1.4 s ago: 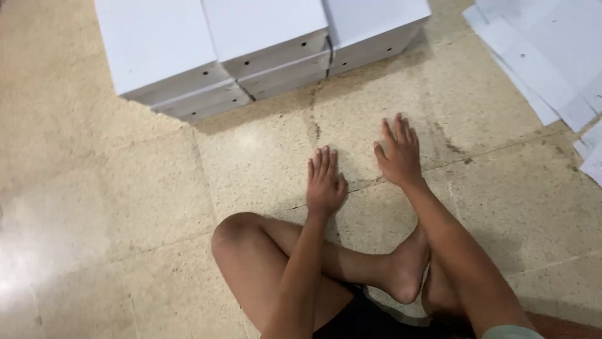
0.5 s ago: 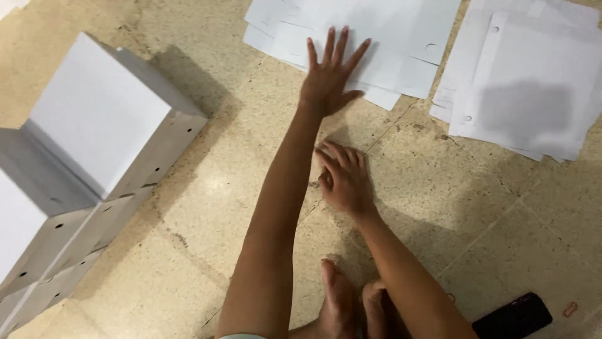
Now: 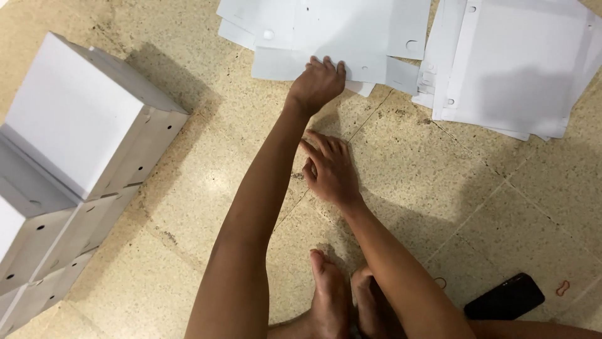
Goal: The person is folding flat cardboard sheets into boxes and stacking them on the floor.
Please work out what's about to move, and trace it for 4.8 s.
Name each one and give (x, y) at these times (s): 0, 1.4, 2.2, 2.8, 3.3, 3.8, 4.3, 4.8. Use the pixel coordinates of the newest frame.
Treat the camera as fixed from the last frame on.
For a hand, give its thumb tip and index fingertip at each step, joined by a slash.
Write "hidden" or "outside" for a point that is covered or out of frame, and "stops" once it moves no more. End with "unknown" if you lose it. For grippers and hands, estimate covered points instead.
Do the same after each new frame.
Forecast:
grey and white cardboard box sheet: (339, 28) (197, 246) (198, 250) (191, 264) (197, 255) (199, 246) (202, 242) (210, 244)
left hand: (320, 75)/(342, 62) (216, 277)/(191, 261) (218, 267)/(183, 259) (222, 267)/(189, 254) (249, 273)/(237, 242) (241, 269)/(234, 240) (244, 265)/(230, 241) (248, 265)/(232, 242)
right hand: (310, 159)/(300, 142) (302, 176)/(287, 166) (285, 195)/(258, 189) (237, 263)/(218, 245) (242, 248)/(233, 234) (251, 230)/(252, 227) (203, 163)/(197, 166) (221, 188)/(223, 192)

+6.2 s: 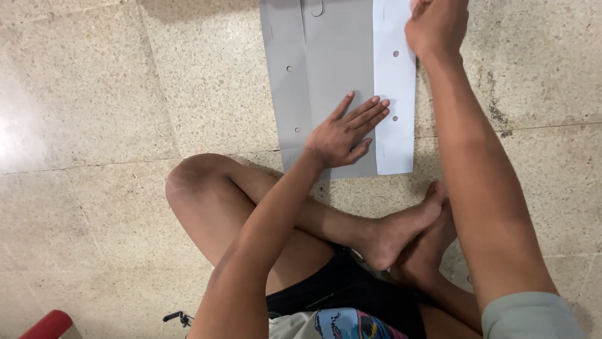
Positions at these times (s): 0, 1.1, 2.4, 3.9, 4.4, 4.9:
grey and white cardboard box sheet: (340, 83) (343, 86) (343, 87) (364, 106) (366, 105) (369, 99)
left hand: (370, 139)/(387, 110) (371, 144)/(390, 111) (374, 143)/(390, 111) (359, 149)/(347, 111) (344, 137)/(329, 109) (344, 140)/(323, 115)
right hand: (426, 8)/(416, 10) (414, 155)/(410, 156) (424, 3)/(421, 11) (382, 123)/(390, 90) (390, 119)/(393, 99) (373, 106)/(368, 89)

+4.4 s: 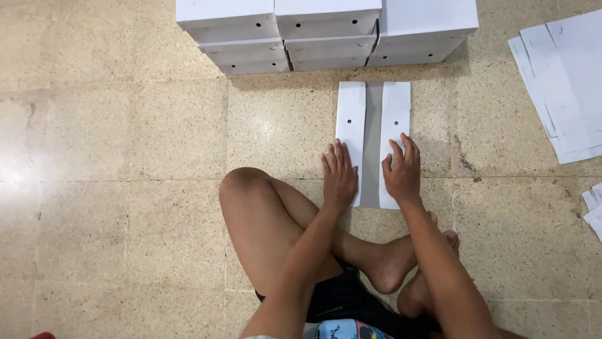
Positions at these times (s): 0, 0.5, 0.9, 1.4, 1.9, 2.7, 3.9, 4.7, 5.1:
left hand: (356, 167)/(346, 146) (356, 170)/(341, 150) (355, 172)/(343, 154) (354, 173)/(344, 156) (354, 168)/(342, 150) (353, 169)/(341, 151) (354, 167)/(342, 147) (357, 168)/(345, 144) (326, 176)/(326, 153)
right hand: (390, 155)/(391, 140) (377, 147)/(373, 135) (341, 145)/(344, 147) (342, 139)/(344, 141) (342, 90)/(342, 93) (339, 141)/(347, 133) (408, 142)/(418, 119) (378, 162)/(391, 137) (431, 167)/(425, 151)

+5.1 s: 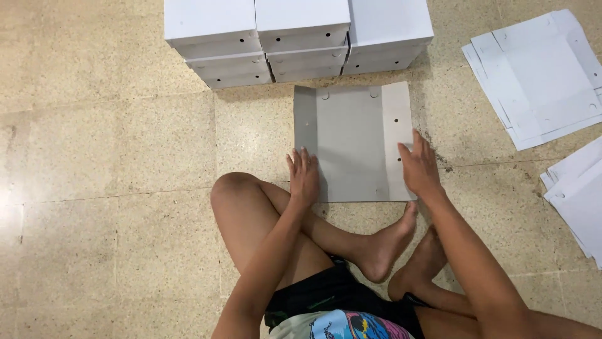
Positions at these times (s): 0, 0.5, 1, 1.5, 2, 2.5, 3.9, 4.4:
grey and white cardboard box sheet: (352, 143) (348, 143) (357, 138) (357, 143) (359, 142) (357, 139) (356, 132) (352, 123)
left hand: (314, 179)/(312, 157) (305, 201)/(308, 162) (309, 169)/(307, 154) (311, 174)/(316, 176) (320, 186)/(319, 187) (334, 208)/(320, 187) (334, 170)/(335, 164) (339, 157)/(345, 139)
right hand: (407, 161)/(401, 148) (385, 207)/(393, 157) (398, 176)/(400, 160) (398, 169)/(395, 165) (369, 177)/(387, 174) (370, 212)/(394, 169) (388, 172)/(386, 158) (391, 153)/(389, 147)

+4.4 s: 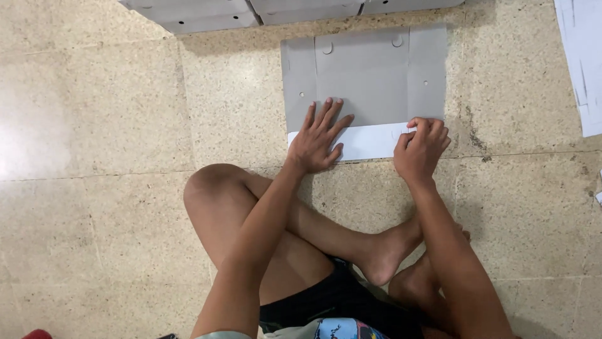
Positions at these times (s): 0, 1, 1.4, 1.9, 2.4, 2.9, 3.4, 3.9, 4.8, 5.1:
grey and white cardboard box sheet: (365, 94) (362, 90) (361, 92) (363, 90) (364, 90) (364, 86) (364, 87) (363, 90) (361, 92) (363, 107)
left hand: (344, 144)/(354, 116) (350, 129)/(339, 94) (352, 126)/(338, 93) (351, 125)/(338, 94) (352, 127)/(339, 94) (349, 130)/(339, 94) (350, 130)/(340, 95) (349, 130)/(339, 95) (354, 131)/(336, 89) (351, 142)/(335, 101)
right hand: (413, 136)/(412, 130) (364, 149)/(367, 142) (342, 150)/(341, 147) (320, 157)/(321, 163) (386, 152)/(383, 151) (422, 145)/(420, 145) (450, 146)/(445, 144) (466, 139)/(476, 130) (416, 126)/(424, 106) (406, 138)/(418, 111)

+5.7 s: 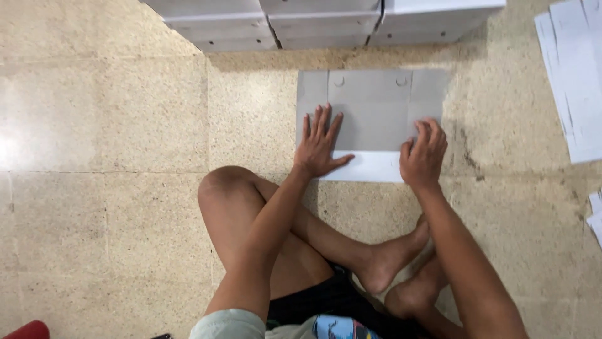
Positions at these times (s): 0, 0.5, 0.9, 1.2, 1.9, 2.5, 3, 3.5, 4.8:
left hand: (356, 156)/(342, 113) (348, 147)/(332, 110) (313, 108)/(322, 105) (305, 106)/(330, 61) (310, 106)/(323, 83) (313, 115)/(318, 113) (318, 103)/(354, 61) (301, 103)/(344, 74) (326, 115)/(312, 94)
right hand: (411, 140)/(416, 123) (410, 131)/(412, 116) (426, 120)/(418, 107) (424, 116)/(417, 63) (419, 122)/(415, 77) (418, 119)/(422, 121) (413, 119)/(415, 60) (411, 121)/(412, 76) (329, 101)/(328, 100)

